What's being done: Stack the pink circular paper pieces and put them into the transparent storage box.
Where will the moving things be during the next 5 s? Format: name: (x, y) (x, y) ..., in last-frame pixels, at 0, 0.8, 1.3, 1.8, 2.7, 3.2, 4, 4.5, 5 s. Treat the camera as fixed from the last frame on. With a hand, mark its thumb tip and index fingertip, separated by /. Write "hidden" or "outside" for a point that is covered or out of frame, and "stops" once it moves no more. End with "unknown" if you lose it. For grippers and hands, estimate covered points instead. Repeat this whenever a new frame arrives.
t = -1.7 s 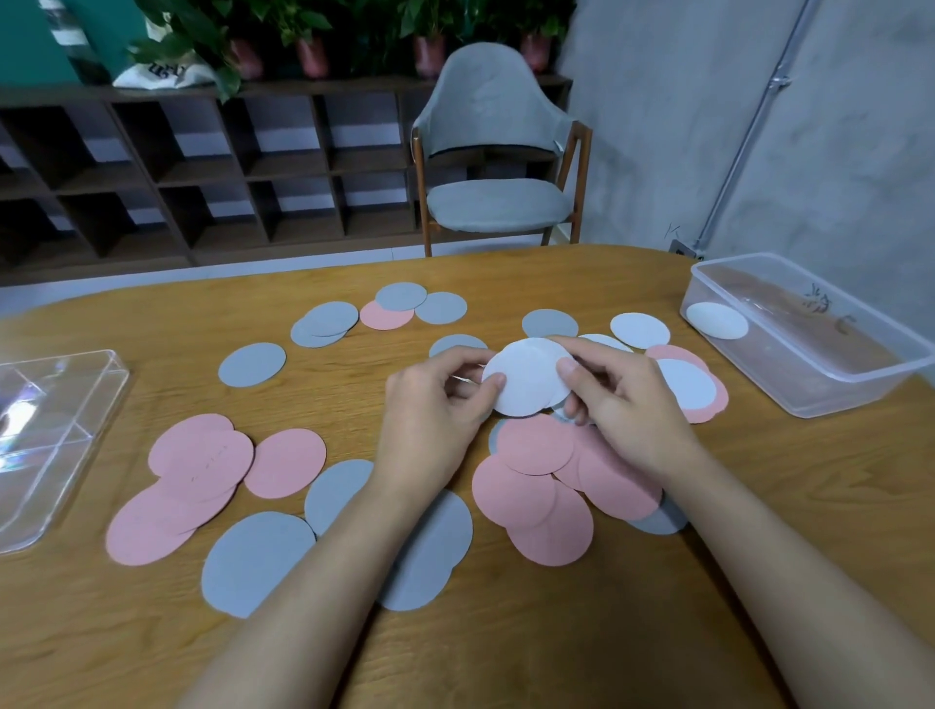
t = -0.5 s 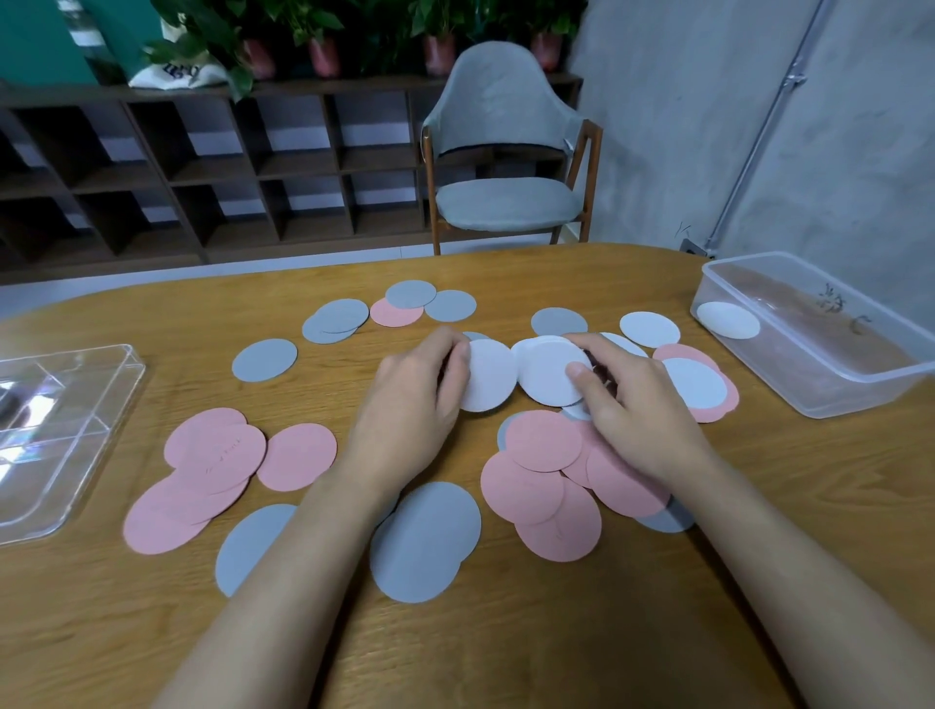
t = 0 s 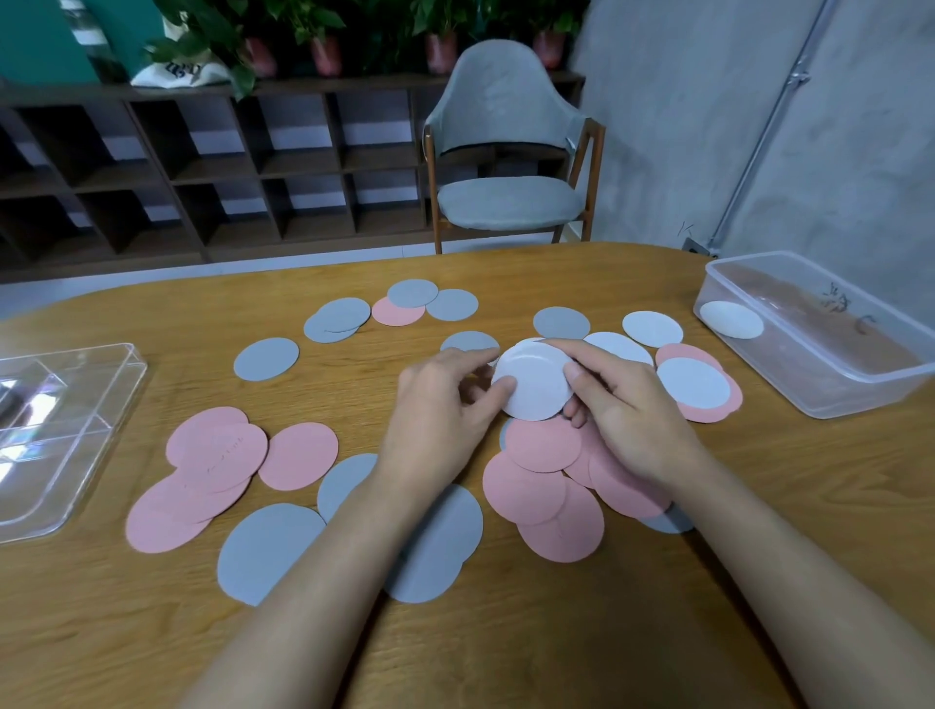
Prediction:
stack of white paper circles: (535, 376) (612, 340) (639, 332) (613, 341) (567, 366) (568, 364) (594, 353) (587, 352) (556, 366)
white paper circle: hidden (566, 369) (593, 382) (574, 390) (552, 372) hidden hidden hidden hidden
white paper circle: hidden hidden hidden hidden (561, 408) (561, 408) (532, 403) (524, 362) (553, 375)
left hand: (509, 375)/(507, 347) (528, 393)/(527, 365) (619, 402)/(596, 346) (570, 406)/(571, 387) (539, 360)/(533, 342) (550, 365)/(533, 354) (546, 409)/(524, 383) (514, 356)/(515, 359) (535, 358)/(530, 326)
right hand: (573, 363)/(537, 342) (636, 335)/(619, 327) (665, 328)/(652, 321) (639, 334)/(627, 321) (598, 349)/(564, 335) (591, 359)/(570, 335) (615, 349)/(603, 324) (608, 352)/(594, 331) (593, 350)/(559, 329)

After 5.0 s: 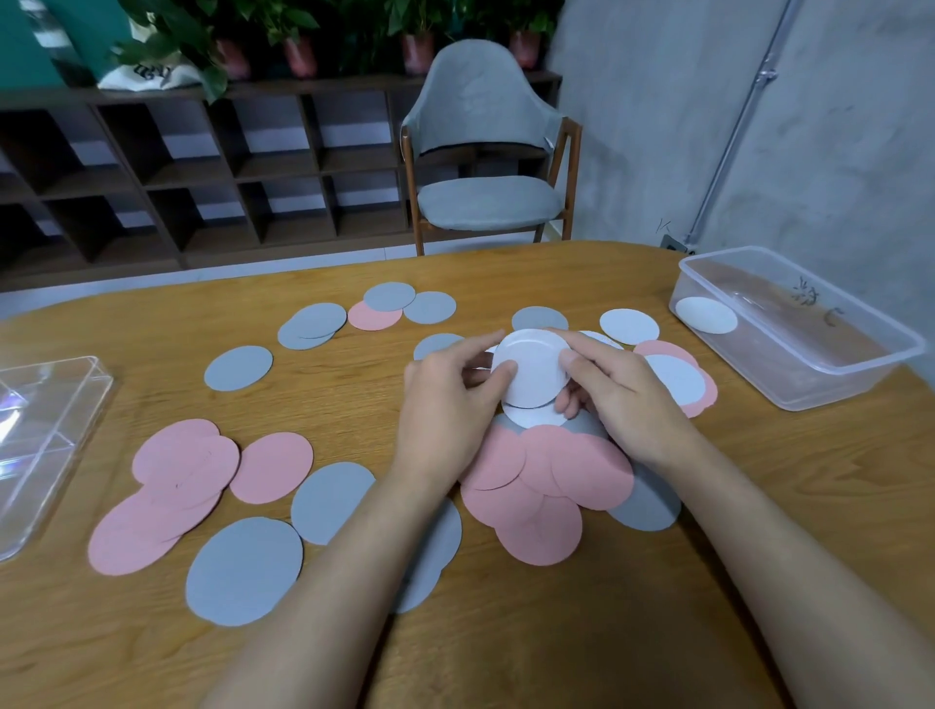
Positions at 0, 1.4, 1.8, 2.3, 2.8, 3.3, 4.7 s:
stack of white paper circles: (532, 367) (568, 352) (565, 354) (555, 355) (527, 370) (562, 353) (527, 369)
white paper circle: (535, 415) (522, 400) (524, 395) (517, 370) hidden hidden hidden
white paper circle: (505, 355) (505, 355) (505, 355) (505, 355) (505, 355) (489, 362) (524, 379)
left hand: (511, 360)/(505, 327) (528, 398)/(515, 379) (535, 393)/(504, 404) (493, 362)/(498, 352) (518, 363)/(497, 399) (493, 383)/(476, 347) (515, 364)/(503, 334)
right hand: (568, 350)/(534, 330) (583, 348)/(578, 333) (581, 350)/(573, 339) (567, 354)/(555, 306) (544, 370)/(534, 319) (582, 357)/(571, 326) (564, 372)/(540, 321)

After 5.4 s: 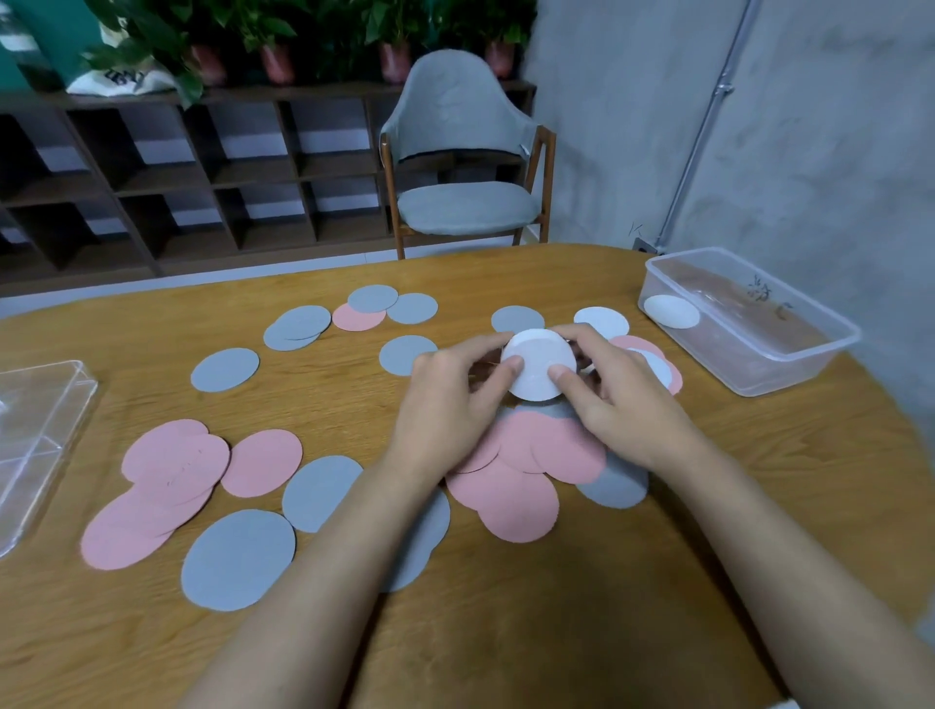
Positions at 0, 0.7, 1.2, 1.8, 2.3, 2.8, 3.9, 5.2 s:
stack of white paper circles: (538, 364) (709, 400) (708, 394) (678, 384) (651, 385) (662, 384) (668, 382) (661, 388)
white paper circle: (656, 368) (671, 376) (663, 392) (659, 397) (668, 398) hidden hidden hidden
white paper circle: (571, 344) (571, 344) (571, 344) (571, 344) (571, 344) (580, 352) (615, 371) (659, 396)
left hand: (515, 357)/(523, 334) (625, 391)/(620, 379) (640, 398)/(604, 409) (618, 387)/(626, 380) (633, 381)/(623, 392) (589, 368)/(581, 342) (599, 363)/(610, 354) (655, 393)/(635, 375)
right hand: (556, 367)/(543, 345) (727, 408)/(717, 379) (724, 402)/(718, 371) (695, 392)/(671, 355) (674, 394)/(675, 340) (680, 392)/(670, 357) (682, 389)/(679, 342) (676, 395)/(666, 361)

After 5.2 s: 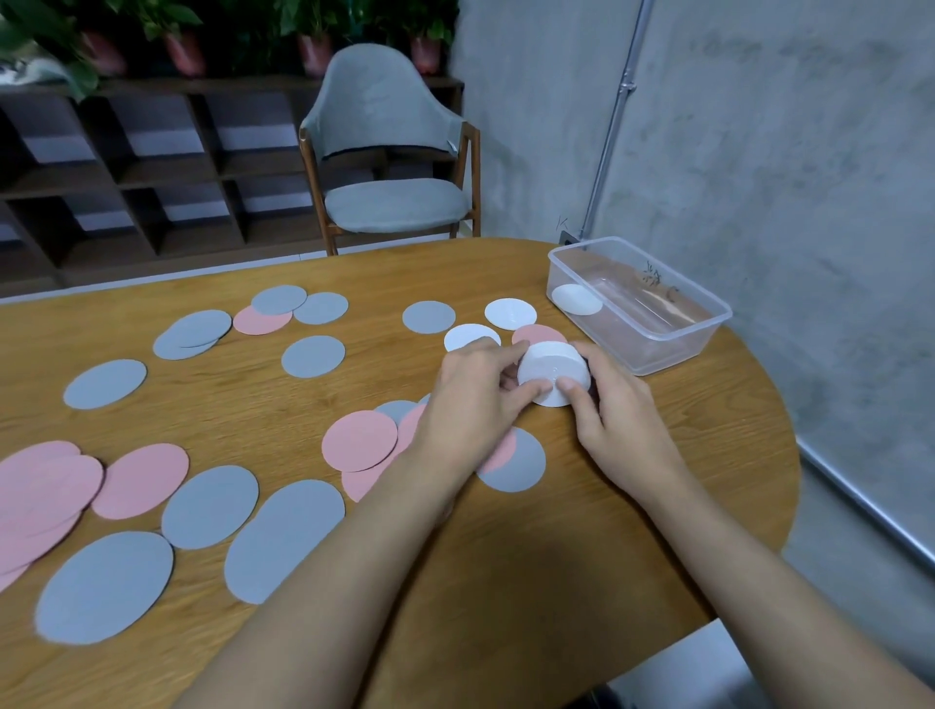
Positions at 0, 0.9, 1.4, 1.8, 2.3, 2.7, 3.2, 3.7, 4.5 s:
white paper circle: (472, 338) (476, 328) (526, 381) (547, 373) hidden hidden hidden hidden hidden
white paper circle: (510, 313) (510, 313) (510, 313) (510, 313) (510, 313) (513, 313) (513, 313) (500, 343) (549, 376)
left hand: (547, 377)/(531, 361) (477, 321)/(456, 334) (508, 373)/(521, 365) (532, 370)/(542, 346) (506, 349)/(512, 335) (503, 336)/(509, 291) (503, 313)/(487, 320) (474, 338)/(486, 335) (535, 374)/(526, 382)
right hand: (566, 378)/(558, 346) (576, 373)/(564, 336) (574, 370)/(572, 326) (581, 368)/(575, 319) (576, 372)/(562, 342) (579, 368)/(576, 333) (581, 368)/(574, 334) (581, 371)/(573, 333) (564, 378)/(581, 320)

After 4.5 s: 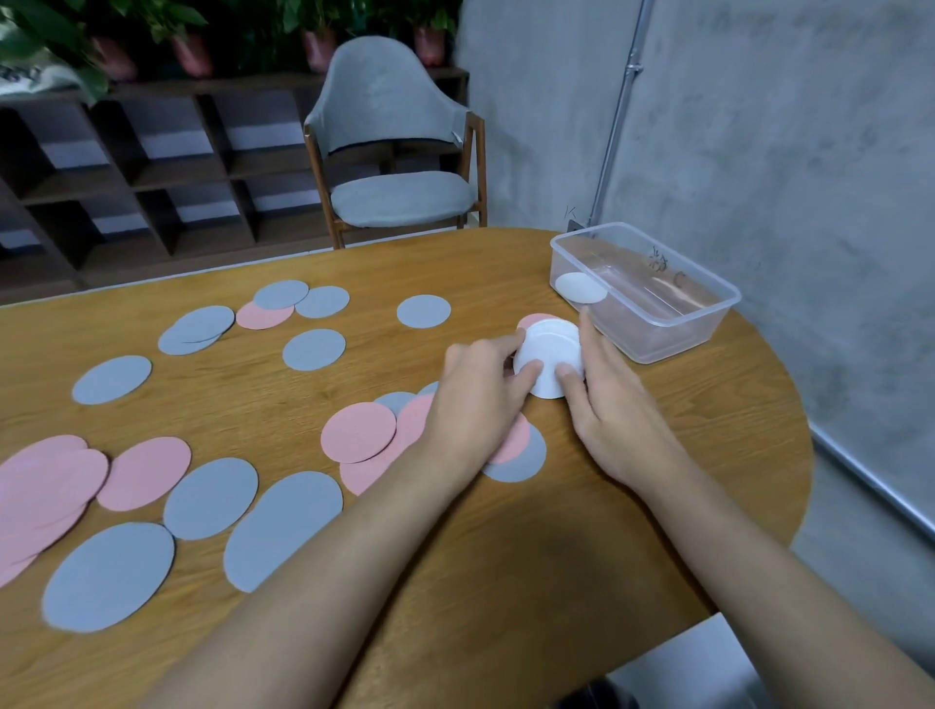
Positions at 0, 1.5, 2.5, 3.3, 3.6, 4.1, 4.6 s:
stack of white paper circles: (549, 357) outside outside outside outside outside outside
stack of pink paper circles: (56, 485) (56, 485) (56, 485) (56, 485) (56, 485) (56, 485) (125, 452)
left hand: (535, 363)/(526, 371) outside outside outside outside outside (79, 488)/(81, 480)
right hand: (565, 367)/(582, 308) outside outside outside outside outside (125, 472)/(95, 439)

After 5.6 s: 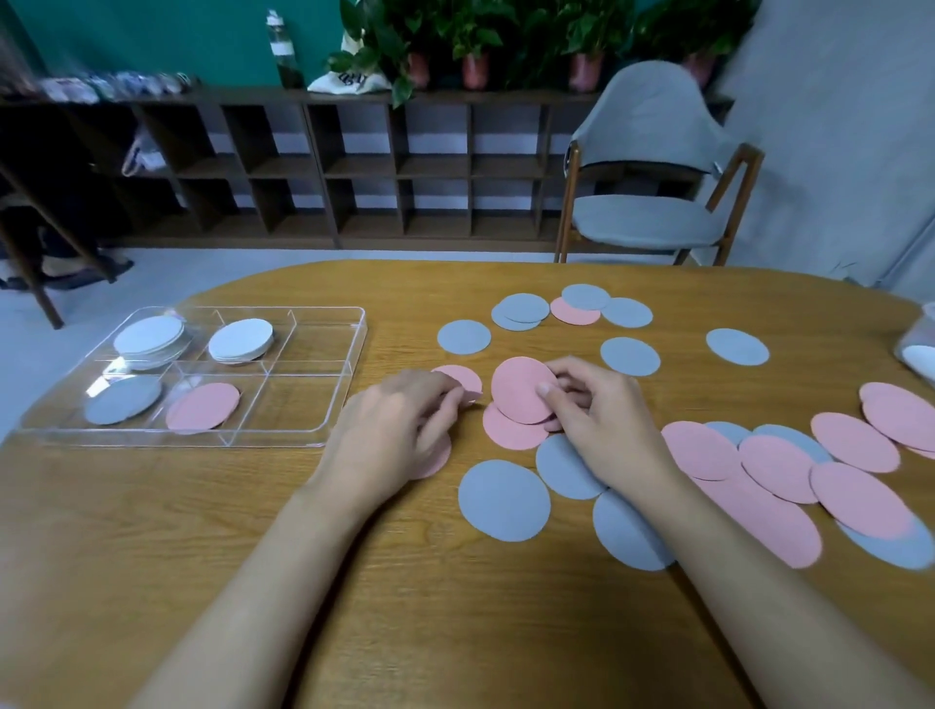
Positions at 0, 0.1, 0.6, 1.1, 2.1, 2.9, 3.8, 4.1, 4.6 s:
stack of pink paper circles: (523, 389) (527, 392) (514, 391) (547, 378) (523, 388) (507, 390) (530, 387) (536, 385) (506, 394)
pink paper circle: (456, 384) (460, 392) (510, 390) hidden hidden hidden hidden hidden hidden
pink paper circle: (513, 430) (513, 430) (513, 430) (519, 426) (499, 411) (507, 397) hidden hidden hidden
pink paper circle: hidden hidden hidden (451, 377) hidden hidden (461, 382) (476, 387) (497, 392)
left hand: (457, 391)/(461, 397) (450, 376)/(454, 383) (488, 372)/(486, 380) (525, 449)/(518, 402) (471, 384)/(477, 384) (486, 398)/(489, 368) (468, 387)/(467, 386) (455, 356)/(459, 364) (484, 390)/(488, 378)
right hand: (545, 383)/(534, 382) (548, 386)/(534, 382) (531, 387)/(516, 375) (564, 375)/(547, 363) (546, 382)/(519, 354) (537, 387)/(523, 350) (553, 384)/(541, 343) (557, 380)/(541, 341) (545, 390)/(513, 346)

